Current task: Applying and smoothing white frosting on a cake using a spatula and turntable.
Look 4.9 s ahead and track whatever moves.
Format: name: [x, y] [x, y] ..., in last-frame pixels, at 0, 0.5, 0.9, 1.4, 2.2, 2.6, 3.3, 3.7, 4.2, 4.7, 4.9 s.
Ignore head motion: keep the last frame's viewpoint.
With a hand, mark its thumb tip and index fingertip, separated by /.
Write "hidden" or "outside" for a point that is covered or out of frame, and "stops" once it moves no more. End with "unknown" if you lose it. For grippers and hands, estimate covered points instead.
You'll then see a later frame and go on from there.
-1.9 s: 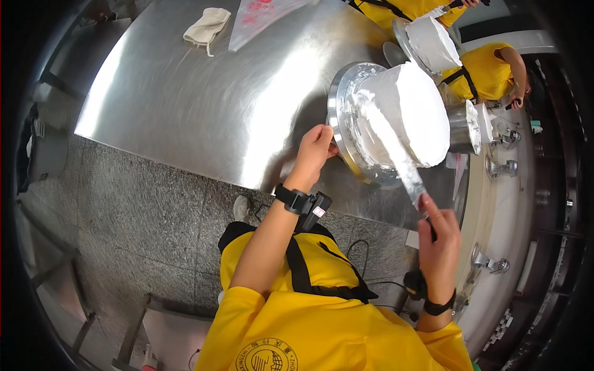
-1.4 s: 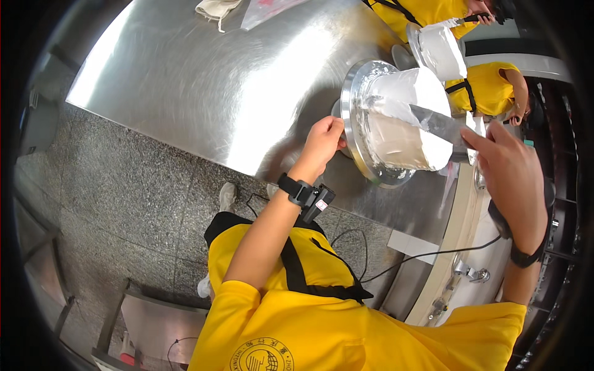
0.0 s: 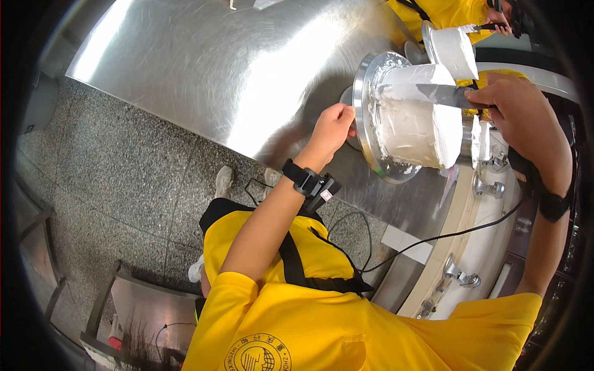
metal icing spatula with black handle: [445, 95] [447, 92] [447, 81] [443, 96] [447, 99] [448, 101] [449, 93] [444, 104] [447, 104] [446, 97] [449, 109]
left hand: [352, 107]/[359, 118] [351, 105]/[357, 117] [350, 104]/[356, 116] [350, 103]/[356, 112] [351, 99]/[359, 108] stops
right hand: [495, 106]/[479, 93] [502, 108]/[485, 94] [488, 89]/[476, 78] [494, 100]/[480, 90] [494, 102]/[484, 95] [513, 126]/[493, 106] [514, 126]/[500, 103] [511, 121]/[488, 94] [511, 107]/[487, 87] [512, 105]/[488, 82] [516, 116]/[489, 91]

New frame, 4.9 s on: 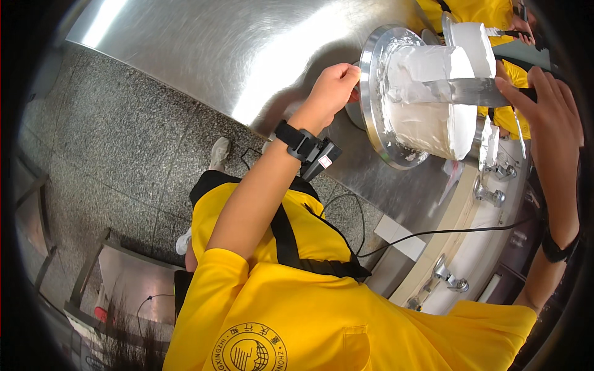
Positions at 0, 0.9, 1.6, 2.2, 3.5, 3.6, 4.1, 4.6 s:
metal icing spatula with black handle: [466, 91] [434, 130] [386, 142] [373, 152] [482, 108] [477, 99] [468, 64] [472, 58]
left hand: [358, 68]/[366, 79] [352, 73]/[358, 85] [341, 71]/[347, 79] [341, 67]/[347, 76] [344, 64]/[352, 74] [345, 63]/[353, 72] [348, 57]/[356, 68] [350, 65]/[359, 73]
right hand: [536, 111]/[510, 77] [470, 205]/[471, 179] [387, 190]/[393, 175] [375, 194]/[367, 182] [522, 157]/[521, 135] [520, 127]/[516, 107] [516, 79]/[499, 59] [514, 64]/[498, 45]

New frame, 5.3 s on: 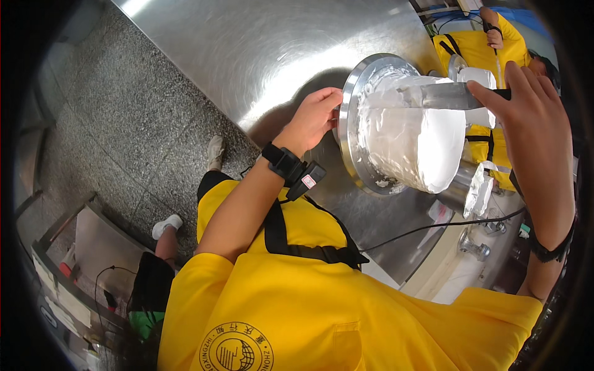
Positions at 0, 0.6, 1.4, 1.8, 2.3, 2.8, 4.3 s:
metal icing spatula with black handle: [440, 96] [443, 98] [460, 91] [488, 80] [336, 166] [335, 156] [345, 170]
left hand: [341, 95]/[349, 97] [342, 94]/[349, 96] [344, 90]/[350, 93] [334, 93]/[338, 100] [329, 104]/[333, 109] [325, 105]/[332, 106] [328, 106]/[331, 112]
right hand: [513, 109]/[485, 81] [517, 123]/[488, 85] [526, 124]/[506, 92] [530, 172]/[529, 146] [335, 217]/[323, 222] [338, 197]/[322, 190] [347, 201]/[328, 192]

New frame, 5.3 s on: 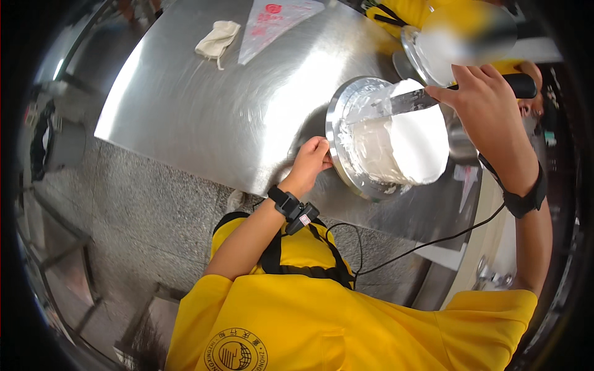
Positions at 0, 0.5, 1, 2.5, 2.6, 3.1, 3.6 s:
metal icing spatula with black handle: [414, 101] [400, 95] [394, 91] [404, 91] [404, 99] [405, 79] [403, 100]
right hand: [460, 101]/[441, 89] [448, 82]/[418, 81] [449, 81]/[418, 76] [449, 78]/[430, 71] [449, 84]/[431, 80] [447, 67]/[429, 64] [446, 77]/[426, 78]

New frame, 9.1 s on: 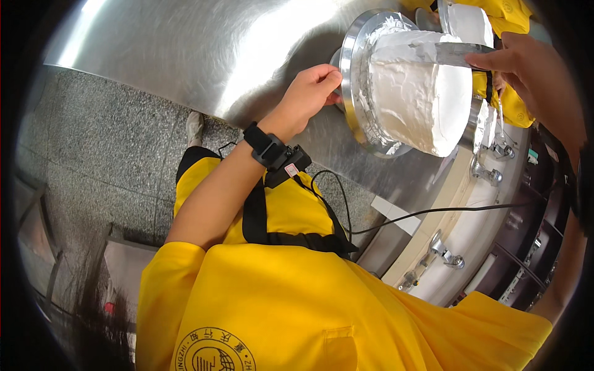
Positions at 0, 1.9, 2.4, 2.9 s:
metal icing spatula with black handle: [447, 54] [468, 106] [433, 67] [448, 49]
white frosted cake on metal turntable: [411, 87] [392, 111] [416, 88] [412, 84]
left hand: [339, 74]/[347, 82] [334, 43]/[338, 46] [342, 47]/[346, 48] [337, 63]/[342, 71]
right hand: [442, 32]/[402, 21] [499, 70]/[480, 60] [540, 124]/[532, 117] [507, 71]/[482, 60]

